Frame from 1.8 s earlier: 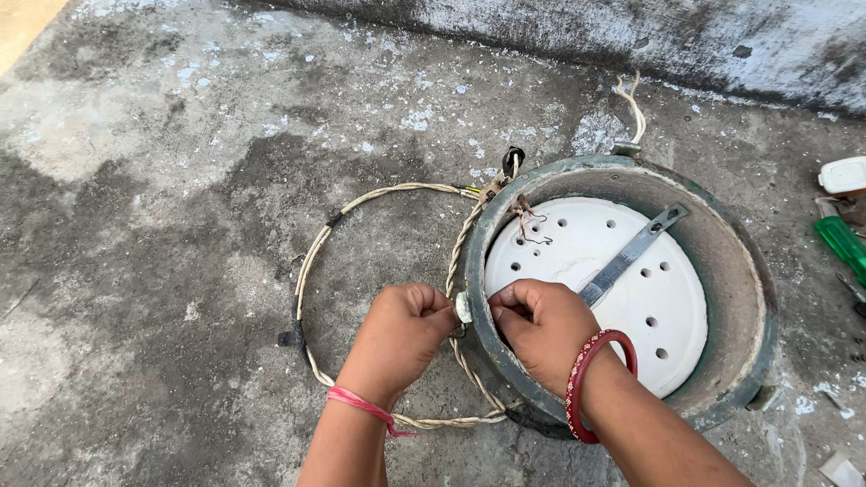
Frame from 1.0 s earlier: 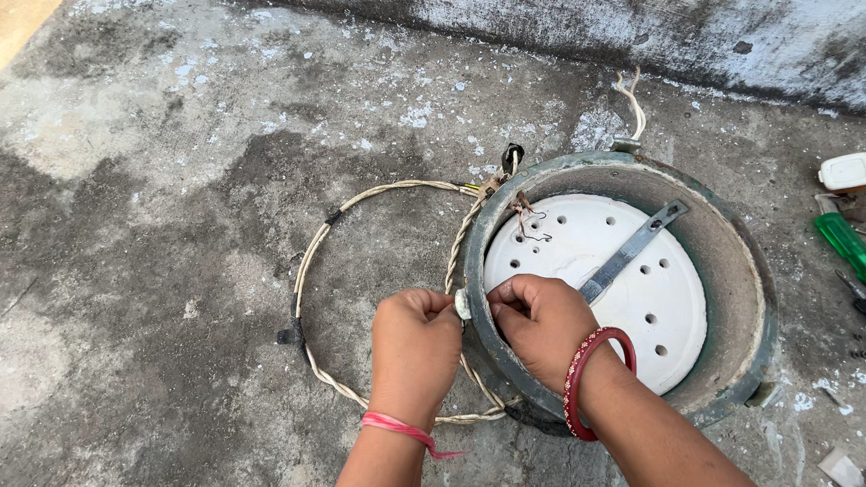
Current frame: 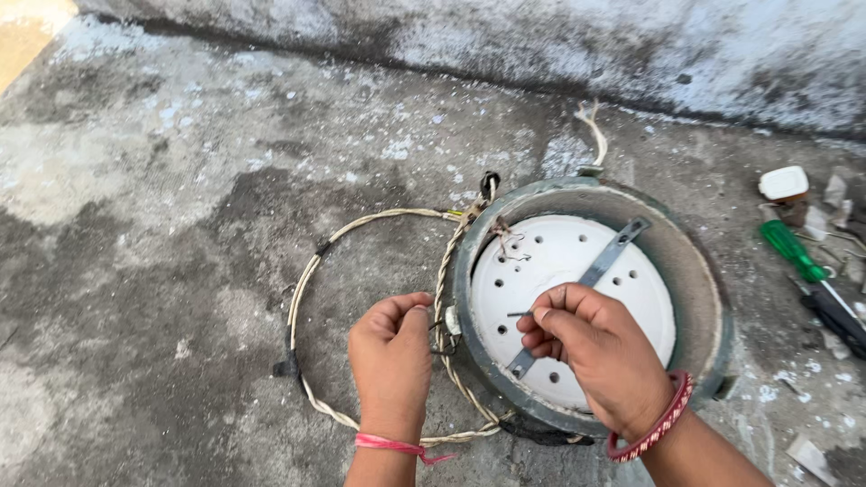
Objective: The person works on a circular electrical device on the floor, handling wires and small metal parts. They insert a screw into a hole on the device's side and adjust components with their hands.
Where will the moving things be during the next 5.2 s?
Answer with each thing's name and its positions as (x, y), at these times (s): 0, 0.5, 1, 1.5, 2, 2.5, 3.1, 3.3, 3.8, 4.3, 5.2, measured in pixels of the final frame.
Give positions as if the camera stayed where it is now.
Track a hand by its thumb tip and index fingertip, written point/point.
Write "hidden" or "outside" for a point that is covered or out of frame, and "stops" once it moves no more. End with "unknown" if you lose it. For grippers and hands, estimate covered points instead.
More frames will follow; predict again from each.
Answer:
small dark metal bolt: (520, 314) outside hidden hidden hidden hidden outside outside (844, 392) (819, 419) (817, 443)
black-handled screwdriver: (836, 319) (836, 319) (836, 319) (836, 319) (836, 319) (836, 319) (836, 319) (836, 319) outside outside outside
green-handled screwdriver: (809, 269) (809, 269) (809, 269) (809, 269) (809, 269) (809, 269) (809, 269) (809, 269) (804, 300) outside outside
left hand: (419, 309)/(430, 303) outside/(705, 468) unknown
right hand: (544, 311)/(532, 320) outside unknown

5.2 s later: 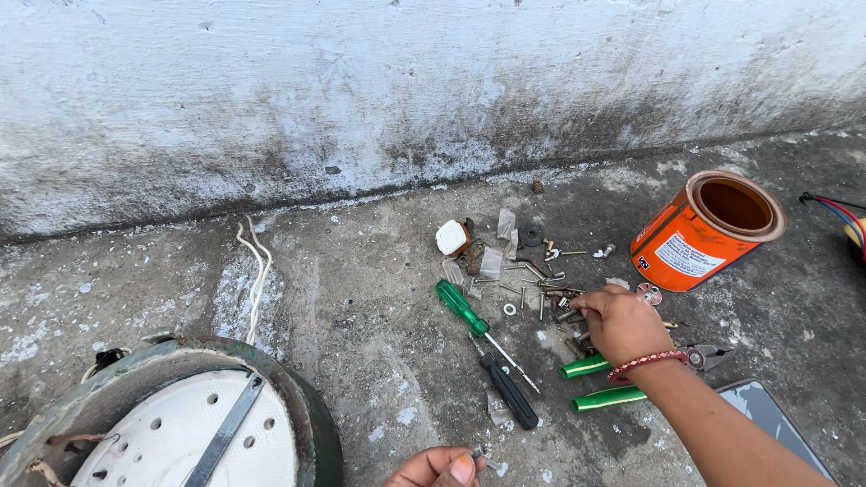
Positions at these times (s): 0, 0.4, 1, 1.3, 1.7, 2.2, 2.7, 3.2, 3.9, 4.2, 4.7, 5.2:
small dark metal bolt: (476, 455) (472, 456) (477, 462) (477, 465) (479, 458) (482, 457) (465, 443) (464, 437) (456, 452) (453, 458) (448, 467) (449, 473)
left hand: (458, 456)/(467, 459) (458, 457)/(465, 463) (464, 457)/(468, 464) (464, 460)/(469, 463) (462, 457)/(472, 460) (465, 462)/(479, 464) (450, 442)/(468, 446) (447, 444)/(484, 446) (467, 471)/outside (451, 466)/(470, 485) (402, 470)/outside (404, 478)/outside
right hand: (587, 313)/(576, 308) (576, 303)/(573, 300) (571, 317)/(576, 311) (564, 310)/(553, 303) (561, 305)/(553, 301) (543, 311)/(547, 310) (476, 481)/(473, 454) (478, 450)/(459, 430) (466, 455)/(449, 460) (487, 420)/(475, 423) (466, 455)/(451, 460) (466, 458)/(452, 459)

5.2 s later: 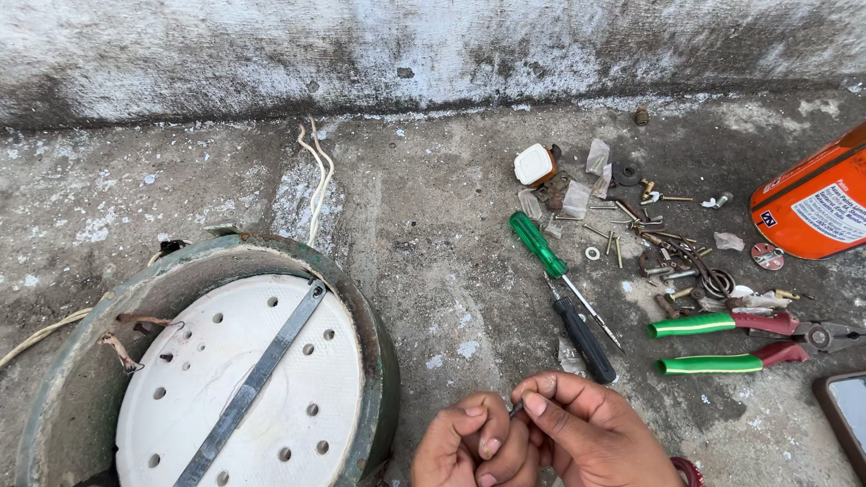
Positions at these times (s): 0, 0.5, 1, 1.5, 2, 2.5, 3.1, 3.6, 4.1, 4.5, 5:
small dark metal bolt: (516, 409) (517, 402) (527, 398) (537, 394) (542, 398) (539, 396) (534, 399) (536, 402) (553, 404) (557, 413) (567, 419)
left hand: (473, 406)/(480, 443) (491, 410)/(499, 444) (512, 405)/(523, 442) (537, 409)/(526, 372) (539, 415)/(533, 381) (534, 408)/(524, 376) (532, 416)/(524, 394) (539, 414)/(537, 391) (529, 405)/(532, 402) (535, 409)/(532, 436) (546, 409)/(543, 449)
right hand: (536, 396)/(519, 396) (539, 397)/(521, 391) (547, 397)/(527, 394) (560, 381)/(534, 379) (564, 381)/(533, 384) (564, 403)/(542, 386) (555, 410)/(542, 381) (559, 416)/(547, 384) (556, 421)/(547, 383) (559, 436)/(554, 407) (565, 437)/(573, 416)

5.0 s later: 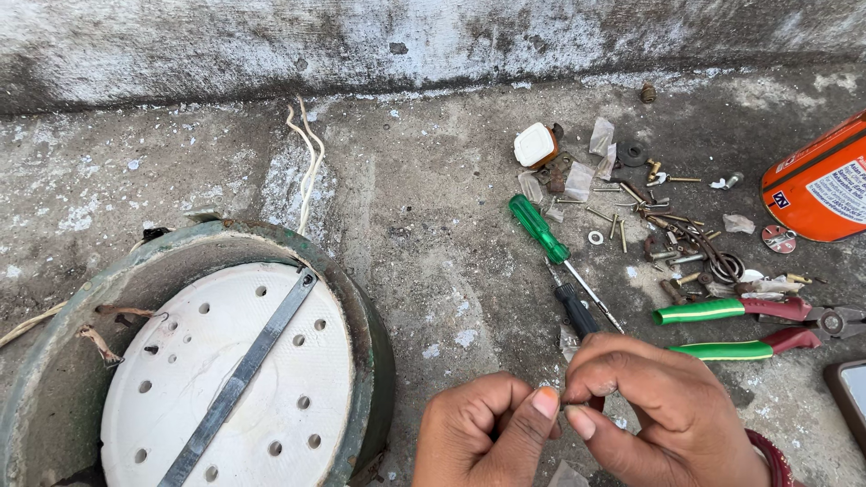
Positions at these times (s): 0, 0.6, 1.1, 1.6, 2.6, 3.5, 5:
small dark metal bolt: (571, 403) (573, 405) (561, 396) (573, 407) (583, 426) (576, 412) (557, 401)
left hand: (549, 393)/(546, 434) (557, 400)/(546, 433) (539, 384)/(544, 412) (565, 414)/(567, 421) (563, 406)/(572, 436) (560, 396)/(560, 430) (535, 387)/(542, 399)
right hand: (568, 421)/(577, 401) (573, 422)/(576, 407) (579, 415)/(579, 381) (584, 424)/(582, 397) (582, 433)/(597, 415) (592, 433)/(588, 408) (581, 426)/(580, 401)

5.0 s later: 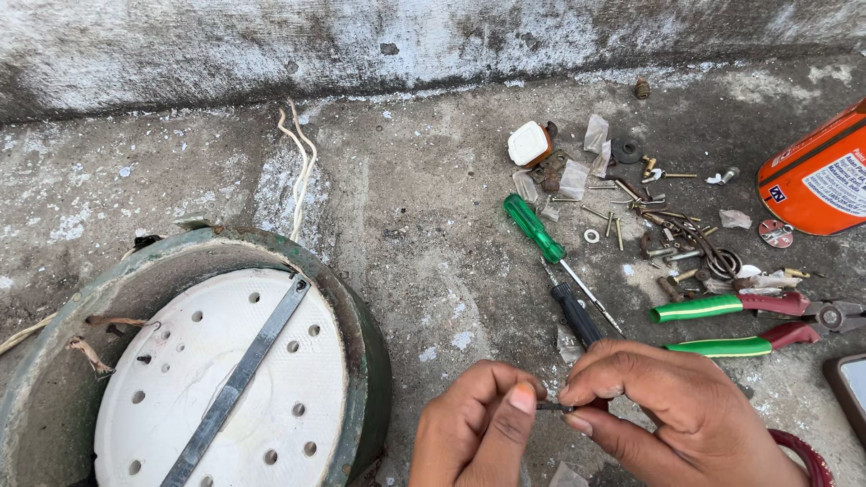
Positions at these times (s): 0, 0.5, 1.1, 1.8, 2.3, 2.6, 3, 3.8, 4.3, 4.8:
small dark metal bolt: (552, 406) (563, 412) (551, 409) (553, 397) (589, 335) (548, 353) (535, 360) (518, 370) (529, 377) (499, 353)
left hand: (530, 393)/(537, 405) (552, 412)/(543, 425) (550, 418)/(540, 415) (487, 401)/(482, 404) (511, 375)/(509, 373) (525, 373)/(513, 365) (505, 374)/(507, 382) (516, 377)/(524, 390) (506, 375)/(510, 382) (485, 371)/(492, 349)
right hand: (576, 431)/(575, 406) (579, 432)/(579, 403) (581, 430)/(581, 398) (579, 409)/(584, 395) (604, 350)/(608, 343) (570, 366)/(571, 353) (557, 380)/(555, 365) (706, 256)/(689, 247) (687, 254)/(677, 240) (680, 253)/(678, 243)

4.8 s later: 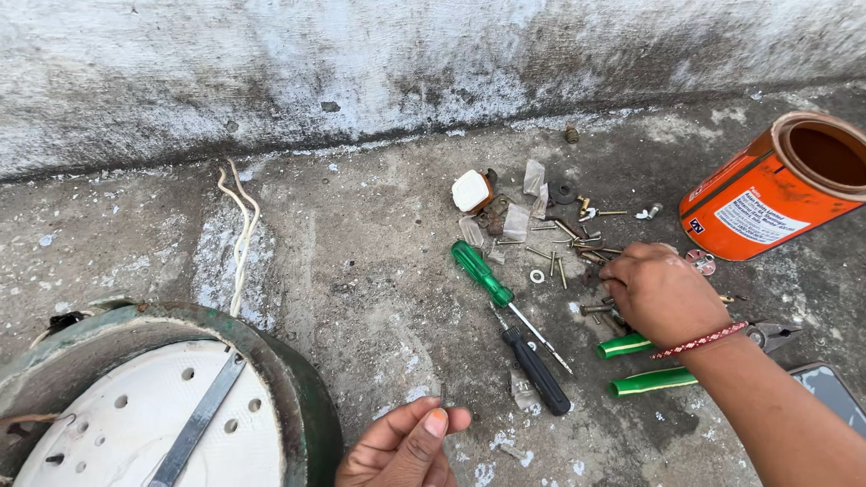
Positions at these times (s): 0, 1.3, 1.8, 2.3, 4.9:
small dark metal bolt: (445, 403) (495, 428) (491, 434) (482, 433) (506, 425)
small metal nut: hidden (659, 296) (642, 286) (514, 398) (512, 425)
left hand: (432, 424)/(439, 399) (482, 438)/(479, 434) (485, 441)/(483, 434) (477, 437)/(474, 439) unknown
right hand: (610, 287)/(608, 277) (664, 299)/(664, 288) (652, 292)/(640, 281) (522, 411)/(511, 392) (531, 435)/(532, 423)

